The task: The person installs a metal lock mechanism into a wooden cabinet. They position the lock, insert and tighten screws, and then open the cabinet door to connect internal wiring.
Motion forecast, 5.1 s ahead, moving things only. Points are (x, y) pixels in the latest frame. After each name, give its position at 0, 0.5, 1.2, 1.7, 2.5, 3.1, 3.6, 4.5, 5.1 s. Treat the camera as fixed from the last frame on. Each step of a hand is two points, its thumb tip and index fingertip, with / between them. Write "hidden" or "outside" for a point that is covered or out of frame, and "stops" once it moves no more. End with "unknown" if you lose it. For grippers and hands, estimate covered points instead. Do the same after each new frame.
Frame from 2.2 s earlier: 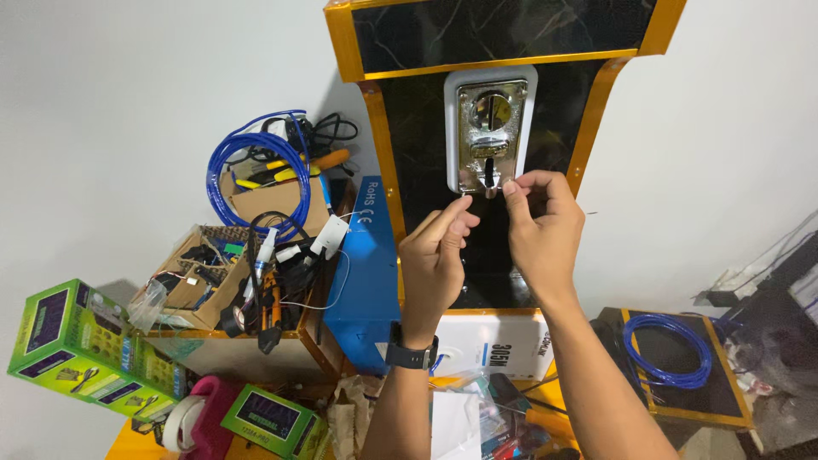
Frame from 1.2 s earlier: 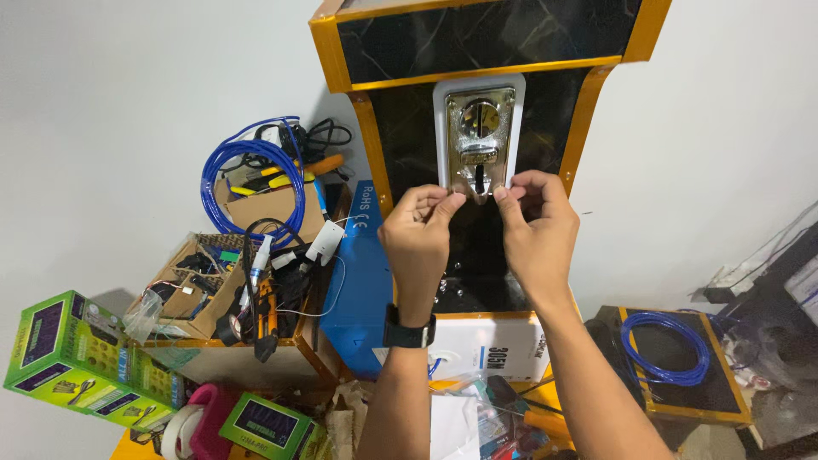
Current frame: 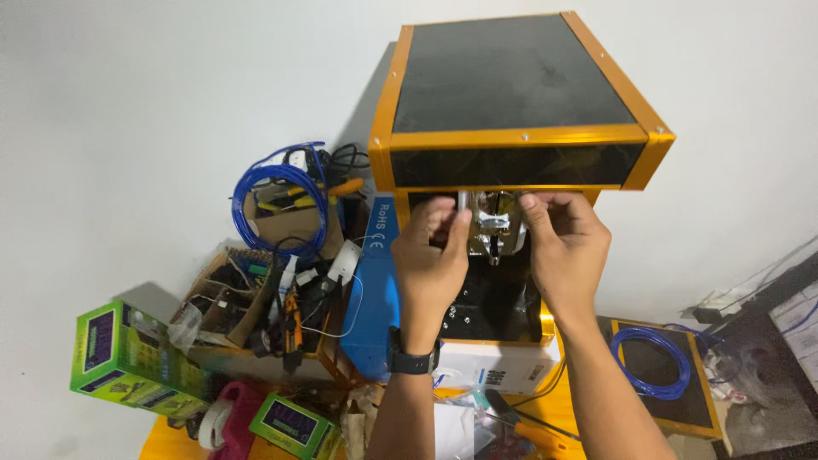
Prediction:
small metal nuts: (460, 317) (460, 317) (460, 317) (460, 317) (460, 317) (445, 309) (456, 309) (459, 306) (466, 314)
left hand: (465, 212)/(456, 210) (469, 180)/(462, 176) (465, 181)/(410, 161) (471, 249)/(386, 187) (457, 270)/(379, 229) (444, 325)/(442, 326) (450, 311)/(453, 313) (454, 307)/(452, 310) (466, 306)/(464, 305)
right hand: (529, 199)/(532, 201) (528, 181)/(526, 189) (521, 186)/(599, 148) (507, 237)/(607, 181) (529, 269)/(595, 233) (462, 328)/(460, 314) (478, 318)/(477, 312) (483, 316)/(481, 310) (486, 316)/(474, 312)

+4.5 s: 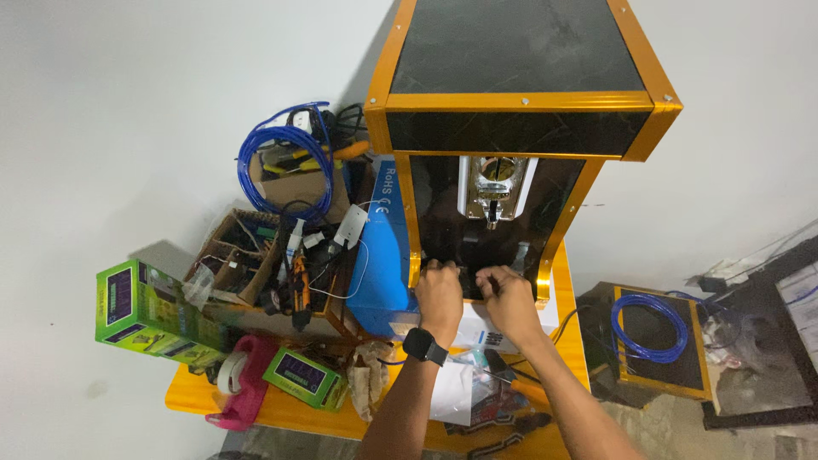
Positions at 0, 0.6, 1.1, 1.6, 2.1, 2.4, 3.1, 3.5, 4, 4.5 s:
black cabinet with gold trim: (505, 134) (505, 134) (505, 134) (504, 141) (495, 145) (502, 139) (523, 124) (523, 133) (521, 141) (517, 142)
left hand: (455, 271)/(453, 274) (465, 270)/(464, 269) (409, 233)/(402, 225) (438, 242)/(397, 191) (486, 287)/(425, 228) (509, 276)/(451, 233) (392, 153)/(383, 143) (388, 159)/(385, 152) (423, 234)/(388, 214) (476, 292)/(408, 255)
right hand: (482, 280)/(480, 274) (485, 280)/(474, 276) (515, 267)/(514, 272) (534, 226)/(557, 197) (552, 211)/(562, 184) (569, 206)/(588, 181) (463, 266)/(535, 226) (487, 267)/(545, 219) (547, 252)/(557, 250) (566, 232)/(580, 238)

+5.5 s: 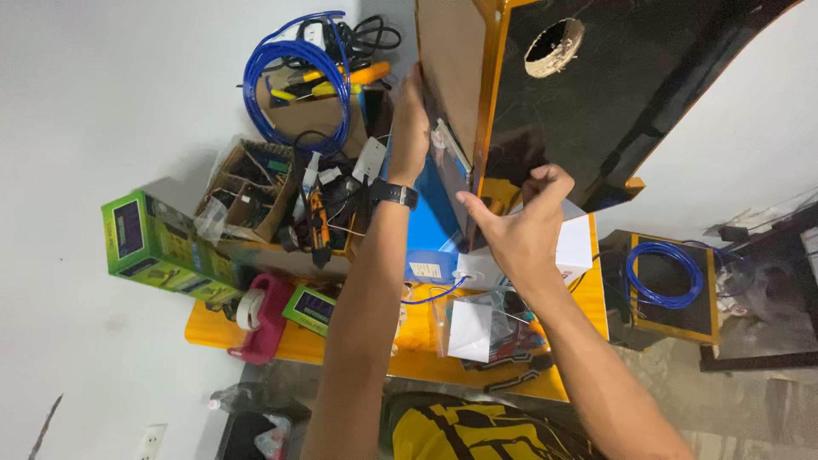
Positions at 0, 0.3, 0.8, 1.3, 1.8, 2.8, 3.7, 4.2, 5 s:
black cabinet with gold trim: (550, 89) (549, 84) (524, 87) (545, 102) (543, 92) stops
plywood cabinet door: (451, 89) (451, 89) (451, 89) (451, 89) (451, 89) (451, 89) (451, 89) (528, 139) (532, 146)
metal hasp latch: (452, 147) (452, 147) (452, 147) (452, 147) (452, 147) (575, 199) (572, 192) (582, 196) (615, 206)
left hand: (412, 85)/(428, 66) (404, 72)/(427, 69) (422, 132)/(425, 131) (459, 209)/(424, 172) (507, 224)/(493, 196) (528, 196)/(517, 192) (546, 212)/(544, 209) (562, 257)/(547, 254) (571, 235)/(571, 206)
right hand: (463, 198)/(538, 174) (472, 208)/(537, 181) (553, 214)/(600, 171) (600, 209)/(621, 168) (562, 213)/(582, 199) (553, 199)/(558, 194) (568, 196)/(578, 182) (554, 217)/(571, 226) (603, 221)/(606, 219)

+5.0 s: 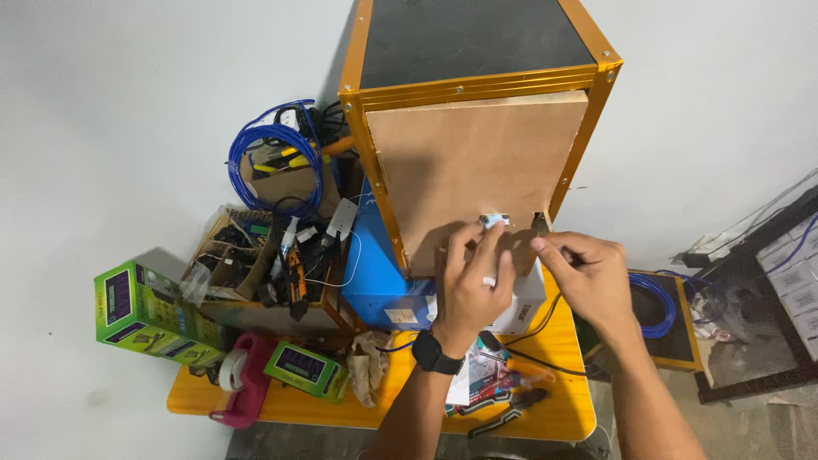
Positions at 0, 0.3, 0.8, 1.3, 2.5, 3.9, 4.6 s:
plywood cabinet door: (470, 185) (470, 191) (425, 245) (344, 261) (297, 228) stops
metal hasp latch: (541, 227) (555, 230) (568, 238) (560, 234) (564, 250) stops
small metal nuts: hidden hidden hidden hidden (474, 295) (472, 257) (477, 266)
left hand: (507, 256)/(502, 231) (525, 262)/(501, 238) (465, 346)/(430, 330) (350, 343)/(297, 344) (471, 314)/(469, 302) (464, 263)/(468, 250) (471, 270)/(470, 261)
right hand: (538, 243)/(541, 241) (568, 241)/(575, 230) (588, 242)/(605, 238) (559, 265)/(567, 261) (477, 288)/(476, 274) (479, 262)/(466, 243) (482, 272)/(475, 251)

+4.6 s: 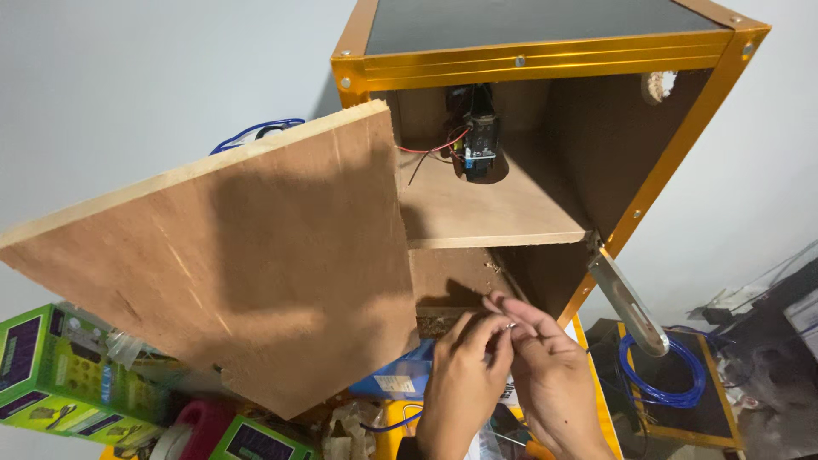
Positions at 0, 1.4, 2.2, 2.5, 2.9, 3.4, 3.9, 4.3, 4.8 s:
small metal nuts: (511, 326) (517, 287) (500, 250) (494, 236) (486, 218) (493, 212) (487, 213) stops
left hand: (505, 333)/(504, 320) (526, 309)/(525, 292) (491, 221)/(495, 217) (483, 225)/(493, 210) (483, 223)/(489, 200) (487, 218)/(496, 192) (476, 257)/(482, 193) (469, 293)/(471, 255) (261, 415)/(263, 385)
right hand: (517, 333)/(504, 304) (533, 293)/(521, 286) (536, 241)/(527, 216) (535, 236)/(517, 215) (536, 226)/(519, 201) (538, 205)/(533, 187) (547, 213)/(527, 189) (520, 234)/(520, 213) (418, 309)/(422, 298)

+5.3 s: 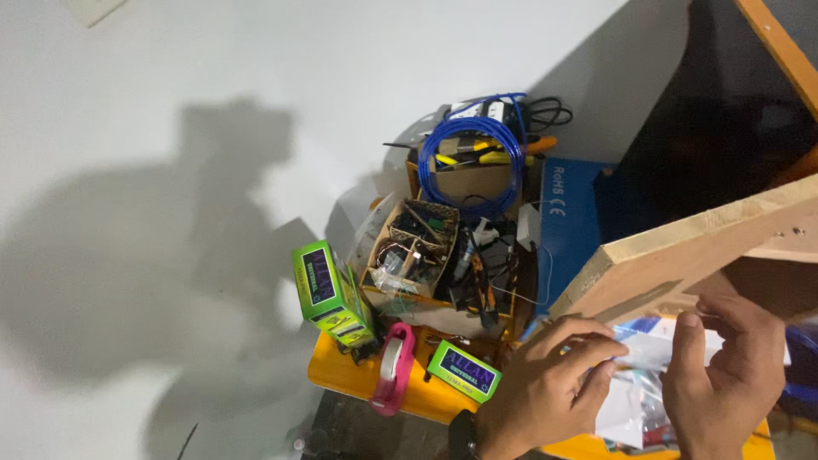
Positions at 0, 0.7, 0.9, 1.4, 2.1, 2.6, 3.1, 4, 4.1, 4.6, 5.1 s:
coiled blue cable: (470, 166) (470, 166) (470, 166) (470, 166) (470, 166) (470, 166) (470, 166) (470, 166) (470, 166) (467, 188) (456, 219)
left hand: (614, 371)/(620, 352) (483, 401)/(483, 391) (469, 403)/(463, 399) (437, 348)/(442, 334) (428, 330)/(431, 318) (398, 254)/(402, 243) (383, 198)/(385, 182) (380, 207)/(385, 189) (394, 190)/(394, 166) (420, 179)/(429, 159) (410, 215)/(441, 194)
right hand: (687, 319)/(701, 317) (519, 392)/(520, 363) (497, 395)/(503, 342) (506, 383)/(513, 322) (488, 383)/(488, 320) (447, 313)/(459, 277) (428, 259)/(446, 236) (445, 232)/(461, 211) (449, 224)/(465, 204) (463, 200)/(492, 173) (474, 229)/(486, 206)

